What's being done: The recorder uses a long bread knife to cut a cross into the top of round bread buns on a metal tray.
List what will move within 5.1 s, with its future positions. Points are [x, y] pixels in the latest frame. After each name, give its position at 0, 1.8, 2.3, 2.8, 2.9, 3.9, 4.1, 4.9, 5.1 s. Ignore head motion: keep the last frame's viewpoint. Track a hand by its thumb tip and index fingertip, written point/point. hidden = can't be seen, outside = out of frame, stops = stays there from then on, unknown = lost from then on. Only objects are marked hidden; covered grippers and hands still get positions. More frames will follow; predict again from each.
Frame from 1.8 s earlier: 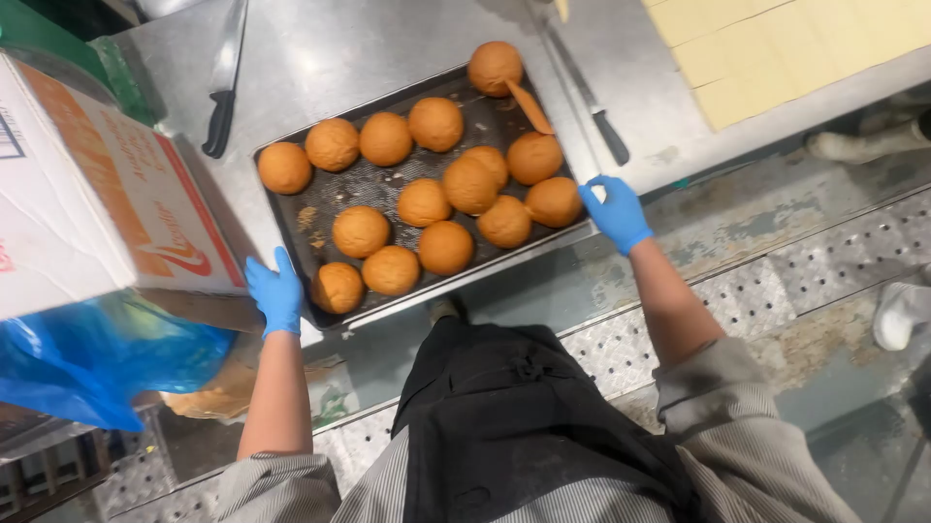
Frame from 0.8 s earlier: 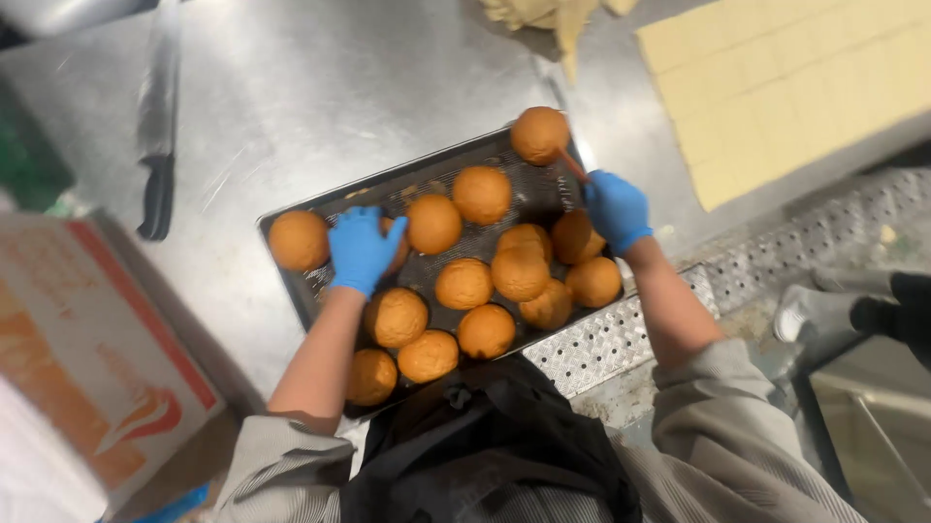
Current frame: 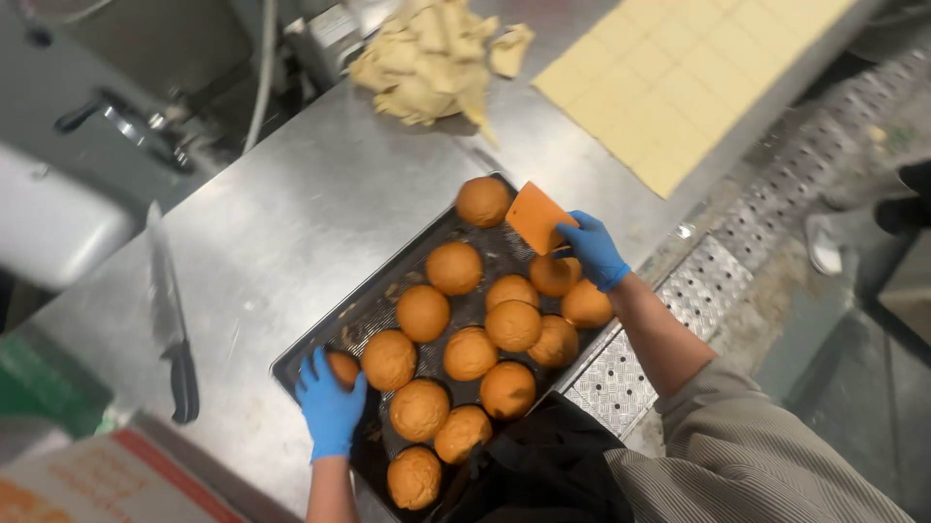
orange plastic dough scraper: [540, 218] [530, 243] stops
long serrated bread knife: [487, 160] [487, 160] [518, 195] [538, 204] [546, 208] [779, 252] [690, 267] [510, 230] [534, 216]
round golden bun: [337, 372] [485, 303] [471, 315] [455, 329] [453, 331] [480, 285] [347, 325] [310, 338] [310, 338]
round golden bun: [512, 324] [512, 324] [512, 324] [512, 324] [512, 324] [512, 324] [512, 324] [509, 282] [507, 266]
left hand: [365, 373]/[318, 348] [421, 317]/[459, 277] unknown
right hand: [556, 224]/[551, 222] [524, 258]/[519, 240] [540, 233]/[532, 216] [556, 233]/[553, 225] [567, 240]/[569, 232] [679, 299]/[685, 300] [653, 304]/[659, 298] [510, 275]/[531, 271] [521, 250]/[535, 255]

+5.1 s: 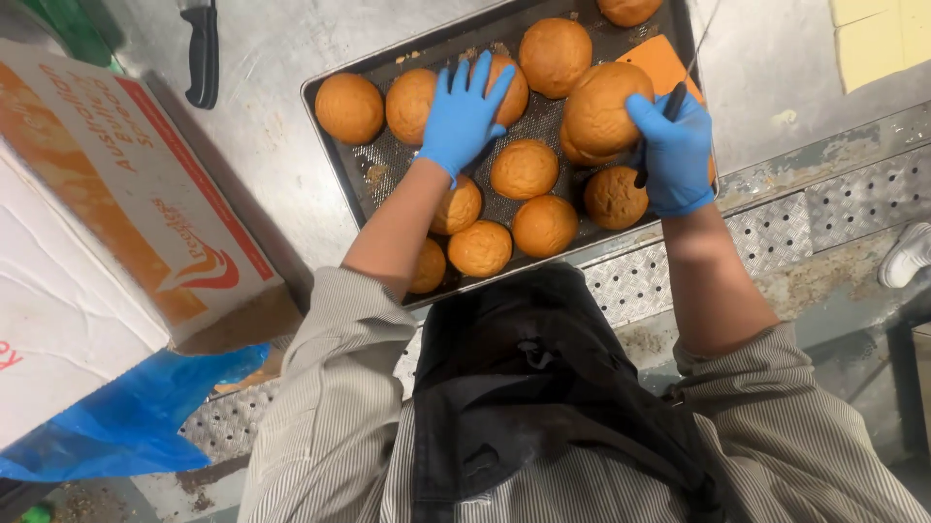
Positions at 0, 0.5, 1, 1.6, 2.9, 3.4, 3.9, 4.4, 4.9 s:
orange plastic dough scraper: [659, 68] [659, 68] [659, 68] [659, 68] [659, 68] [685, 72] outside [787, 18] [787, 18]
long serrated bread knife: [701, 41] [639, 54] [826, 95] outside [777, 32] outside outside outside outside
round golden bun: [607, 109] [530, 148] [673, 170] [837, 260] [728, 98] [746, 103] stops
round golden bun: [628, 6] [628, 6] [628, 6] [628, 6] [628, 6] [628, 6] [628, 6] outside [836, 123]
left hand: [500, 132]/[507, 64] [524, 157]/[514, 106] [436, 156]/[414, 130] [595, 51]/outside [570, 81]/[561, 28] [643, 101]/[633, 39] [681, 53]/[743, 9] [655, 45]/outside [763, 155]/[819, 57]
right hand: [631, 102]/[642, 117] [574, 141]/[591, 154] [722, 162]/[730, 180] [851, 289]/[847, 299] [736, 84]/[746, 93] outside [760, 4]/[741, 22] outside [804, 140]/[791, 135]

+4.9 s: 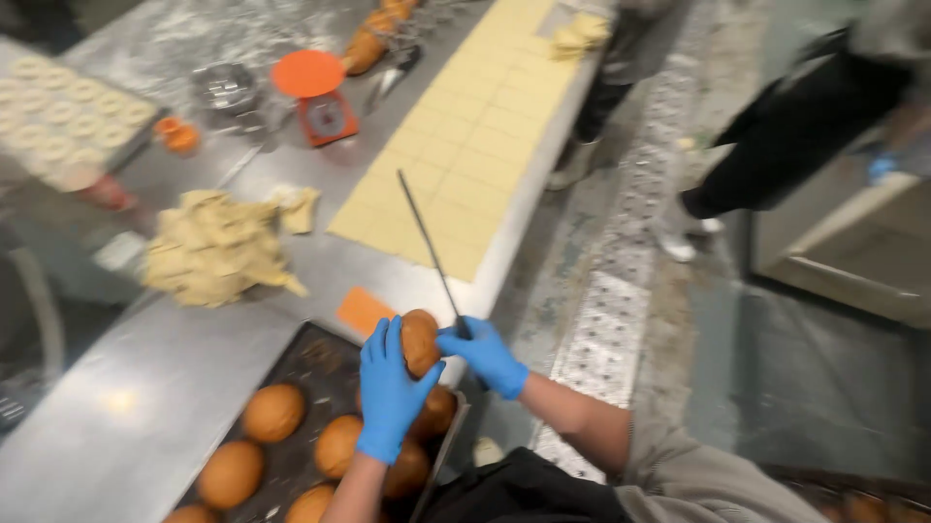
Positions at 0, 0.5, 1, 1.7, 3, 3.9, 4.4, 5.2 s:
long serrated bread knife: [432, 254] [388, 282] [345, 383] [325, 449] [349, 412] [347, 410] [387, 390] [372, 388]
round golden bun: [416, 343] [431, 411] [305, 483] [300, 514] [337, 497] [363, 498] outside [384, 472]
left hand: [438, 361]/[393, 317] [381, 402]/[439, 382] outside/[301, 413] outside/[318, 444] [274, 512]/[332, 418] [303, 510]/[344, 410] outside/[308, 421] [345, 466]/[376, 393]
right hand: [445, 336]/[445, 333] [452, 396]/[457, 369] [456, 470]/[439, 455] [457, 506]/[460, 497] [495, 498]/[496, 483] [494, 503]/[497, 486] [519, 499]/[513, 483] [478, 487]/[485, 476]

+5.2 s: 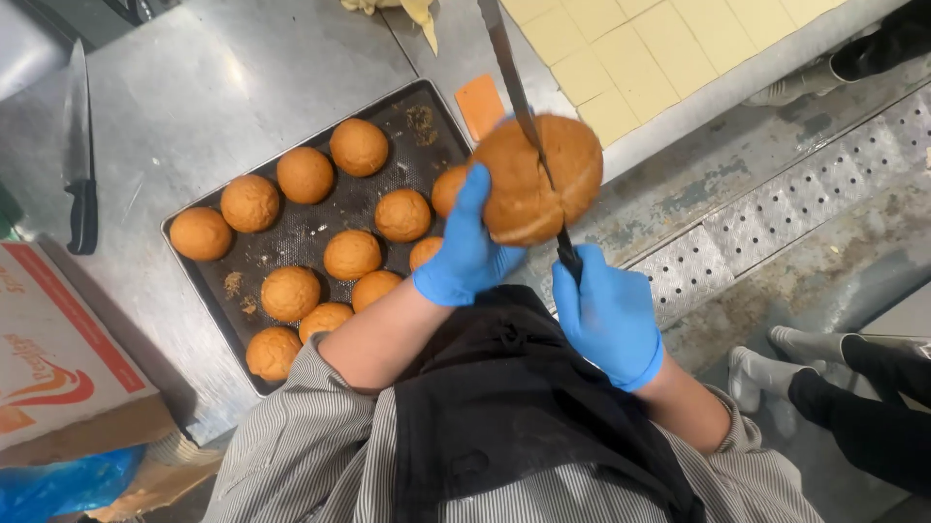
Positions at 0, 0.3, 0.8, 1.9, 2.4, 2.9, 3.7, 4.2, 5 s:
long serrated bread knife: [527, 123] [513, 92] [607, 98] [604, 66] [407, 161] [376, 183] [375, 183] [404, 181] [406, 153]
round golden bun: [540, 150] [540, 150] [540, 150] [518, 155] [390, 210] [401, 230] [393, 206] [389, 205] [437, 214]
round golden bun: [535, 179] [539, 164] [442, 102] [478, 84] stops
left hand: [473, 167]/[521, 135] [482, 161]/[521, 136] [445, 92]/[428, 68] [500, 141]/[494, 95] [313, 226]/[372, 157] [358, 257]/[392, 201] [347, 222]/[399, 165] [325, 200]/[397, 158] [373, 210]/[429, 166]
right hand: [558, 274]/[569, 270] [554, 262]/[567, 259] [614, 204]/[618, 207] [561, 166]/[564, 142] [501, 272]/[504, 263] [469, 293]/[475, 289] [482, 295]/[494, 288] [517, 300]/[528, 291] [496, 293]/[506, 286]

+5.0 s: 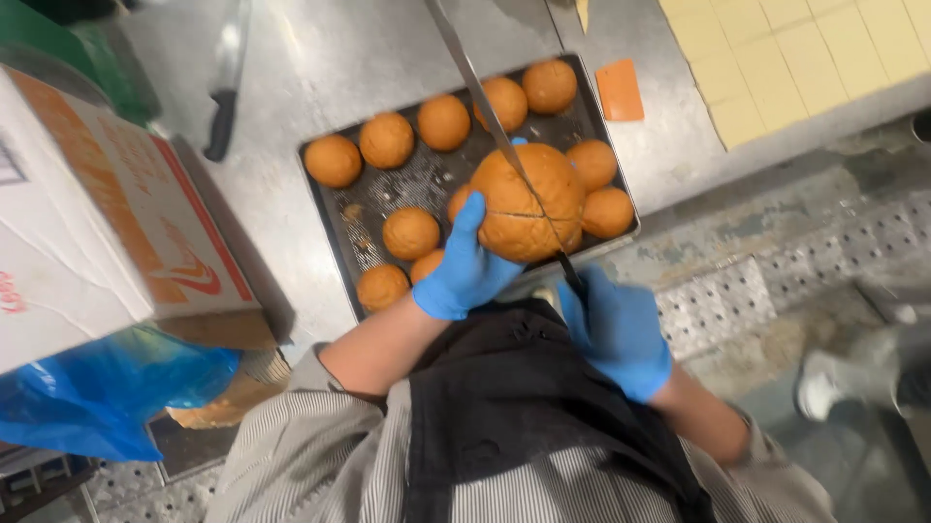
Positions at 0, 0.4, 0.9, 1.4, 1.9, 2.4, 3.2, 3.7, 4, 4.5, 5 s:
long serrated bread knife: [502, 138] [473, 157] [512, 145] [507, 146] [476, 160] [446, 208] [604, 183] [641, 154] [680, 107] [710, 63] [634, 168]
round golden bun: [527, 202] [504, 199] [488, 178] [506, 185] [486, 178] [428, 193] [374, 218] [378, 207] stops
round wrinkled golden bun: [410, 234] [410, 234] [410, 234] [410, 234] [410, 234] [410, 234] [410, 234] [498, 210] [643, 230] [612, 241] [601, 122]
left hand: [464, 186]/[521, 155] [441, 201]/[503, 165] [414, 179]/[480, 136] [452, 192]/[494, 141] [439, 187]/[493, 158] [412, 197]/[390, 175] [421, 230]/[390, 192] [495, 230]/[487, 187] [589, 264]/[605, 190] [521, 182]/[555, 199] [494, 94]/[544, 79]
right hand: [561, 293]/[573, 287] [559, 298]/[572, 293] [575, 291]/[576, 281] [558, 280]/[564, 275] [545, 298]/[559, 296] [520, 288]/[535, 287] [631, 290]/[632, 295] [612, 265]/[613, 271] [599, 223]/[606, 224] [619, 232]/[631, 222] [649, 265]/[658, 226]

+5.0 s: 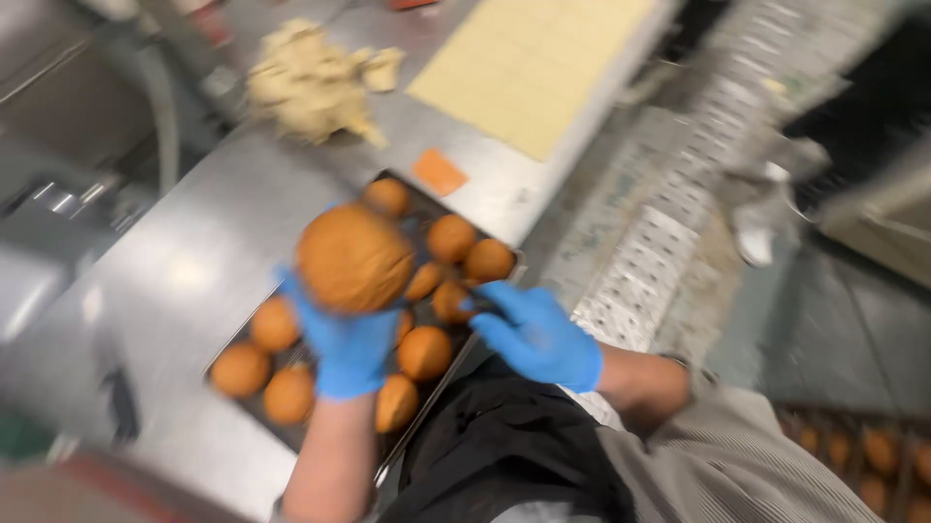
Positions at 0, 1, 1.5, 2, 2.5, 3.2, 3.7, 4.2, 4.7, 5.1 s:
long serrated bread knife: [422, 259] [375, 275] [335, 263] [362, 270] [366, 267] [380, 264] [394, 318] [355, 276] [356, 277] [363, 246]
round wrinkled golden bun: [354, 259] [326, 297] [344, 322] [312, 329] [333, 336] [346, 327] [307, 342] [324, 330] [341, 328] [380, 291]
left hand: [290, 269]/[336, 226] [307, 307]/[364, 250] [337, 329]/[388, 272] [290, 322]/[340, 266] [331, 328]/[361, 270] [353, 313]/[390, 265] [293, 330]/[354, 274] [318, 332]/[359, 276] [333, 328]/[366, 282] [358, 301]/[408, 258]
right hand: [480, 319]/[469, 286] [488, 352]/[490, 338] [462, 360]/[470, 352] [485, 358]/[484, 349] [475, 362]/[475, 354] [490, 359]/[493, 348] [510, 354]/[513, 344] [461, 361]/[459, 353] [452, 372]/[460, 363] [468, 349]/[480, 340]

